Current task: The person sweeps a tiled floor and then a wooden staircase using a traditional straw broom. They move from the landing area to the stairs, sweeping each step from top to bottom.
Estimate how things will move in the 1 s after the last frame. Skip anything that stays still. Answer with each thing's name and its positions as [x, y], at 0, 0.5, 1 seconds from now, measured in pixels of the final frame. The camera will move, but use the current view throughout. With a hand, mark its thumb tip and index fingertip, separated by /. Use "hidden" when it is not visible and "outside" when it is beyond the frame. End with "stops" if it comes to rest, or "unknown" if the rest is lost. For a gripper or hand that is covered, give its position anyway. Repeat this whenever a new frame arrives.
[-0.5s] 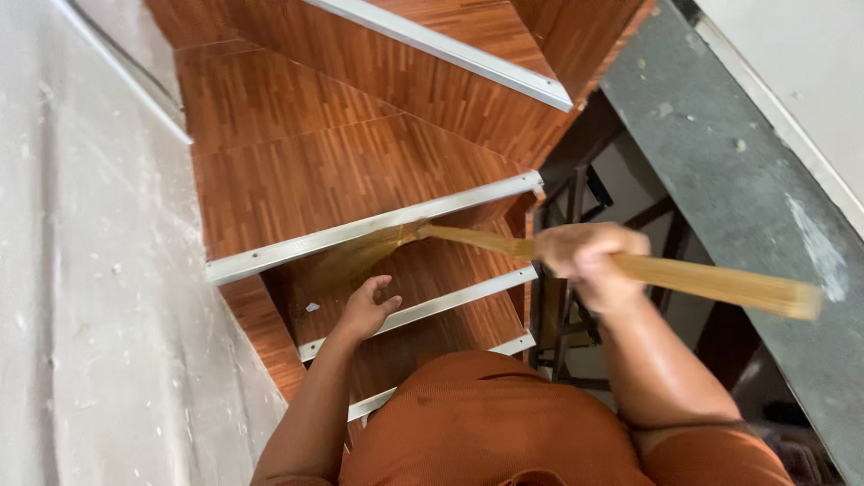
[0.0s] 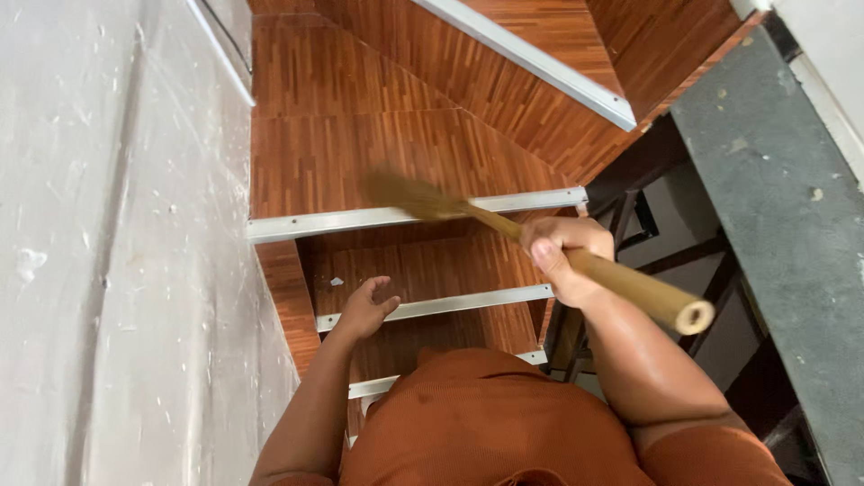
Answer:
straw broom with bamboo handle: [513, 231] [478, 226] [448, 225]
left hand: [398, 300]/[386, 279] [381, 302]/[369, 283] [363, 309]/[350, 293]
right hand: [545, 243]/[555, 262] [512, 231]/[533, 253] [472, 220]/[485, 240]

